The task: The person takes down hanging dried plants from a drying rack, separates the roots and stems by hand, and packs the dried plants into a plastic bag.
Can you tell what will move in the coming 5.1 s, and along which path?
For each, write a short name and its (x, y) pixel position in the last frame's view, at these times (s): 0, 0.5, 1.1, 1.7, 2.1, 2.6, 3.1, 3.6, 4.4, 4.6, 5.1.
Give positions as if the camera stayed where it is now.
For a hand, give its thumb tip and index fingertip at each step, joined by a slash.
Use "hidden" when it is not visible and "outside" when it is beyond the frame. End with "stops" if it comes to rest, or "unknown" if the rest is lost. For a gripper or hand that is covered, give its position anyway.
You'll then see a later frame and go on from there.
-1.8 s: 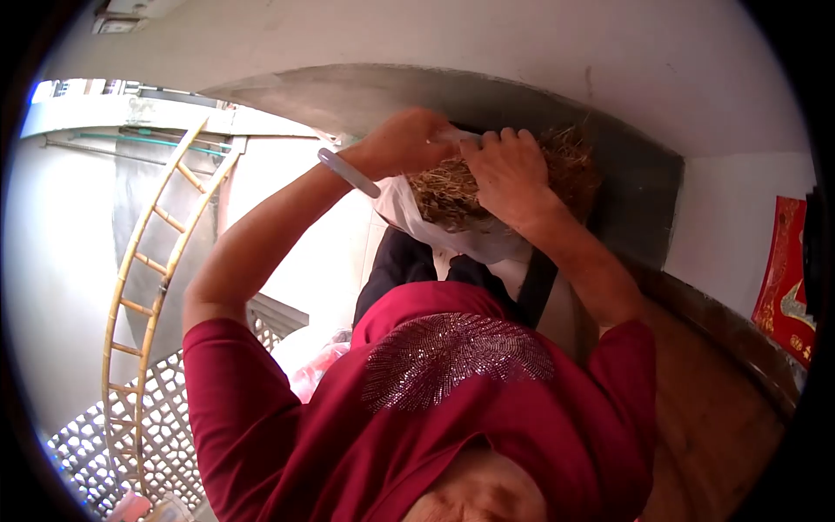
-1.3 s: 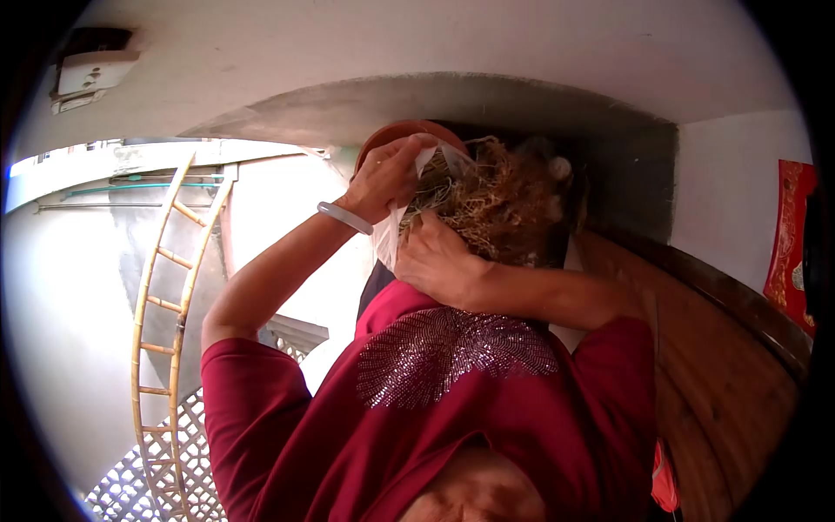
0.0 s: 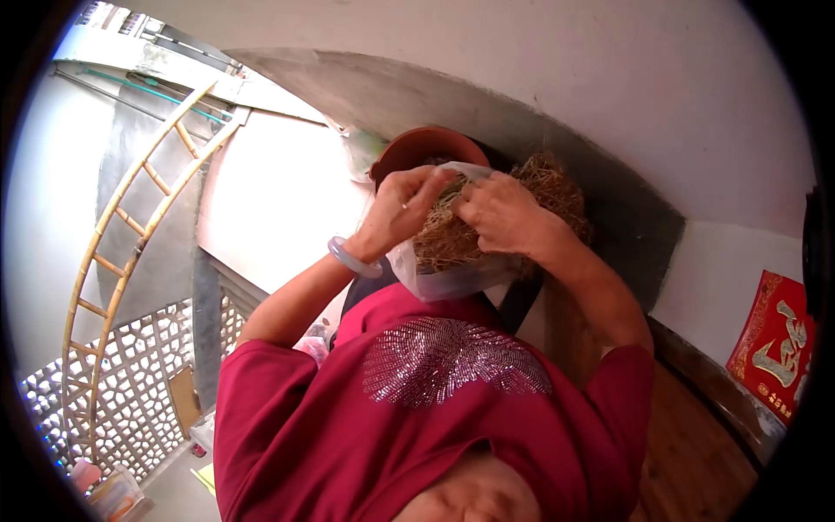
bundle of brown dried roots: (522, 211) (577, 201) (618, 250) (354, 144) (178, 93) (215, 23) outside outside hidden hidden hidden
clear plastic bag: (444, 254) (448, 200) (430, 177) (161, 155) (144, 142) (186, 44) outside outside hidden hidden hidden
bunch of dried leafy stems: (450, 192) (453, 189) (435, 167) (154, 149) (146, 128) (187, 36) outside outside hidden hidden hidden
left hand: (446, 173)/(454, 177) (420, 154)/(434, 158) (346, 140)/(375, 132) (118, 182)/(128, 163) (133, 131)/(140, 127) (184, 27)/(189, 34) outside outside outside outside outside
right hand: (486, 227)/(471, 212) (602, 221)/(610, 182) (629, 245)/(651, 226) (366, 81)/(404, 55) (177, 90)/(185, 75) (215, 11)/(218, 9) outside outside unknown

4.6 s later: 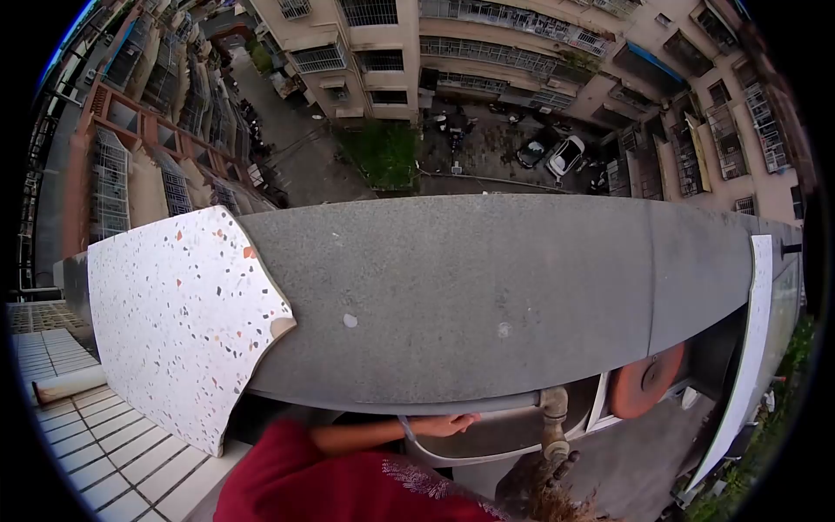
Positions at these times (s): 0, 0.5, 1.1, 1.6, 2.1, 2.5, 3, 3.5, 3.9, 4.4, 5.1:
bundle of brown dried roots: hidden hidden hidden hidden hidden hidden hidden hidden hidden (519, 515) outside
clear plastic bag: hidden hidden hidden hidden hidden hidden hidden hidden hidden (520, 483) outside
bunch of dried leafy stems: hidden hidden hidden hidden hidden hidden hidden hidden hidden (519, 482) outside
left hand: (471, 422)/(473, 422) (467, 399)/(467, 402) (468, 396)/(468, 400) (464, 391)/(464, 397) (459, 385)/(459, 391) (459, 384)/(460, 392) (461, 385)/(462, 392) (475, 390)/(474, 396) (508, 431)/(502, 434) (510, 520)/(509, 515) outside

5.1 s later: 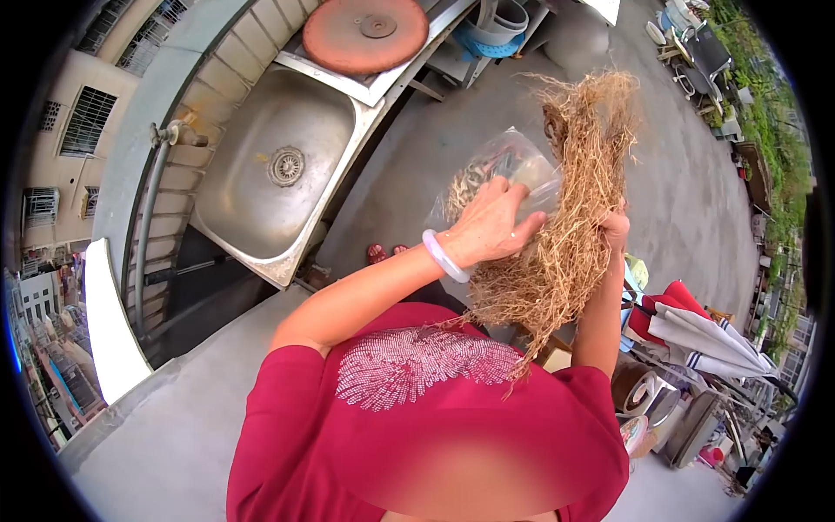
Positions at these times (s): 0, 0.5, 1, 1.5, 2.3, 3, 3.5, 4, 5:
bundle of brown dried roots: (571, 222) (514, 139) (394, 17) (384, 24) (392, 4) stops
clear plastic bag: (502, 183) (416, 203) (384, 170) (408, 196) (296, 179) (260, 131) (256, 150) (256, 151) (229, 169)
bunch of dried leafy stems: (480, 183) (438, 193) (398, 162) (406, 183) (285, 136) (258, 131) (260, 148) (262, 152) (247, 176)
left hand: (532, 216)/(520, 198) (410, 174)/(422, 192) (360, 201)/(365, 206) (373, 228)/(378, 220) (88, 93)/(149, 30) (204, 173)/(182, 149) (307, 146)/(280, 125) (283, 194)/(276, 185) (257, 221)/(247, 199)
right hand: (588, 211)/(586, 179) (521, 106)/(490, 86) outside outside (389, 127)/(292, 125) (279, 130)/(270, 113) (258, 143)/(253, 144) (246, 141)/(259, 146) (277, 168)/(228, 165)

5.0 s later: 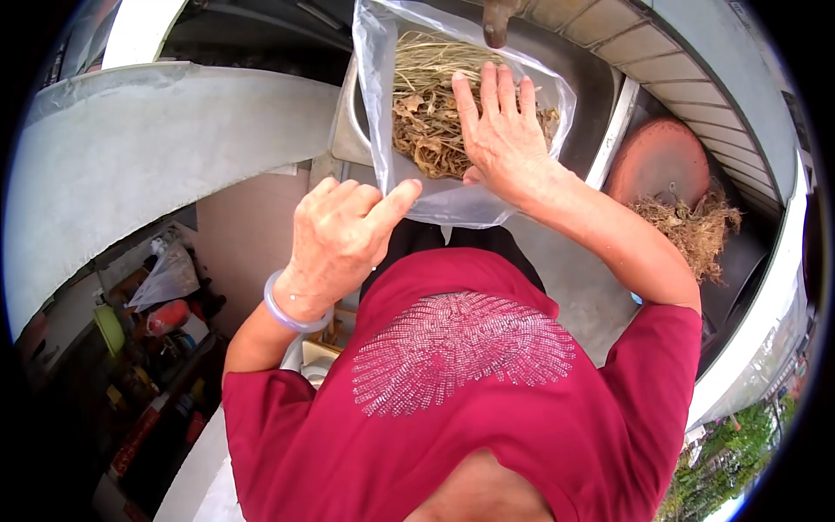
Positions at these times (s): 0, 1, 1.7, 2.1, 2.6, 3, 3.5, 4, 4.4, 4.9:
clear plastic bag: (457, 120) (489, 112) (497, 95) (473, 73) (459, 82) (480, 92) (478, 91) (476, 98) (476, 97) (478, 105)
bunch of dried leafy stems: (457, 107) (501, 116) (503, 95) (450, 79) (444, 93) (484, 97) (482, 104) (477, 108) (494, 106) (511, 122)
left hand: (383, 208)/(410, 186) (377, 176)/(393, 154) (378, 150)/(408, 105) (387, 142)/(389, 44) (379, 186)/(370, 74) (390, 196)/(385, 81) (387, 193)/(394, 72) (383, 204)/(390, 85) (382, 195)/(378, 82) (402, 191)/(400, 79)
right hand: (476, 146)/(468, 76) (555, 123)/(542, 120) (553, 92)/(550, 90) (505, 74)/(518, 59) (493, 101)/(497, 44) (469, 163)/(463, 152) (508, 109)/(499, 82) (478, 124)/(473, 112) (525, 106)/(509, 90) (567, 115)/(551, 107)

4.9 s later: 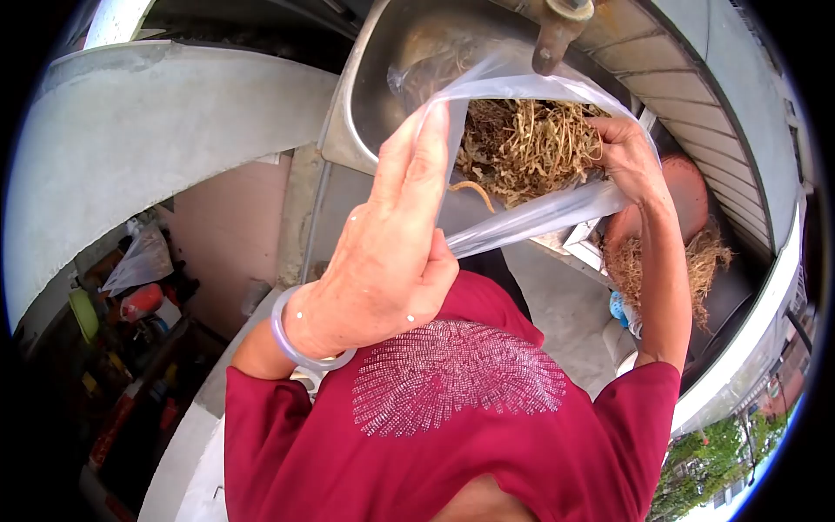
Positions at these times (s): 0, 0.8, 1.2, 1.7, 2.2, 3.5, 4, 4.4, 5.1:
clear plastic bag: (522, 150) (550, 159) (548, 156) (533, 148) (543, 153) (543, 149) (554, 167) stops
bunch of dried leafy stems: (528, 146) (524, 144) (516, 148) (519, 150) (529, 144) (555, 151) (547, 153) (522, 144) (534, 168)
left hand: (415, 236)/(432, 102) (435, 245)/(455, 111) (449, 237)/(469, 113) (449, 208)/(444, 94) (439, 227)/(439, 102) (463, 239)/(484, 117) (470, 245)/(475, 115) (475, 245)/(487, 117) (479, 249)/(483, 120)
right hand: (590, 149)/(573, 136) (578, 137)/(571, 137) (548, 154)/(541, 153) (551, 180)/(519, 114) (567, 136)/(540, 126) (596, 131)/(528, 117) (583, 136)/(531, 113) (566, 125)/(517, 112) (570, 149)/(536, 133)

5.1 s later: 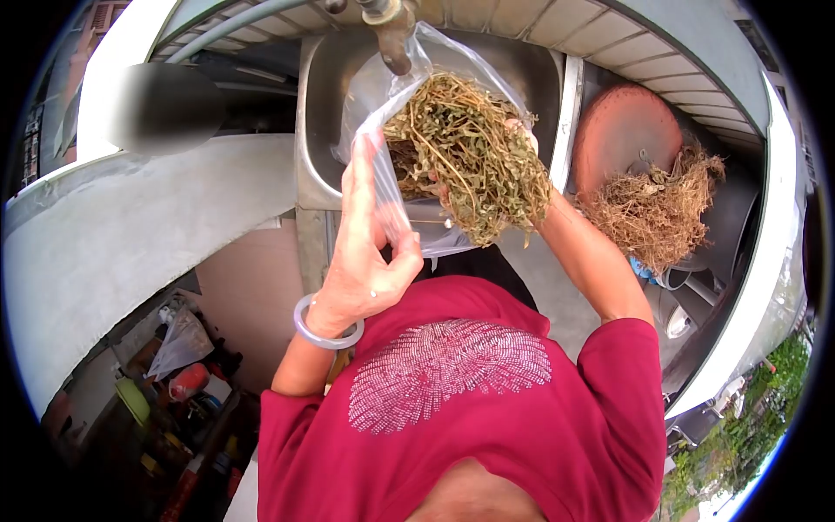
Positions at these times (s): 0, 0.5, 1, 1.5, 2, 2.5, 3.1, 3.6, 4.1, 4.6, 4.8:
clear plastic bag: (437, 141) (434, 138) (444, 139) (439, 148) (425, 151) (415, 146) (408, 146) (407, 150) (408, 150) stops
bunch of dried leafy stems: (467, 154) (461, 153) (463, 148) (447, 137) (421, 145) (416, 141) (408, 150) (408, 154) (409, 155) stops
left hand: (403, 235)/(355, 134) (399, 234)/(352, 135) (405, 236)/(368, 142) (393, 248)/(362, 157) (387, 231)/(344, 143) (400, 211)/(330, 144) (400, 213)/(321, 150) (372, 214)/(319, 149) (365, 221)/(313, 157) (378, 223)/(317, 160) (396, 220)/(331, 157)
right hand: (492, 124)/(457, 123) (493, 141)/(487, 145) (496, 155)/(469, 121) (461, 138)/(465, 103) (445, 144)/(451, 110) (450, 149)/(449, 116) (448, 163)/(438, 125) (458, 148)/(441, 127) (466, 142)/(453, 125) (458, 145)/(450, 127) (442, 168)/(466, 121)

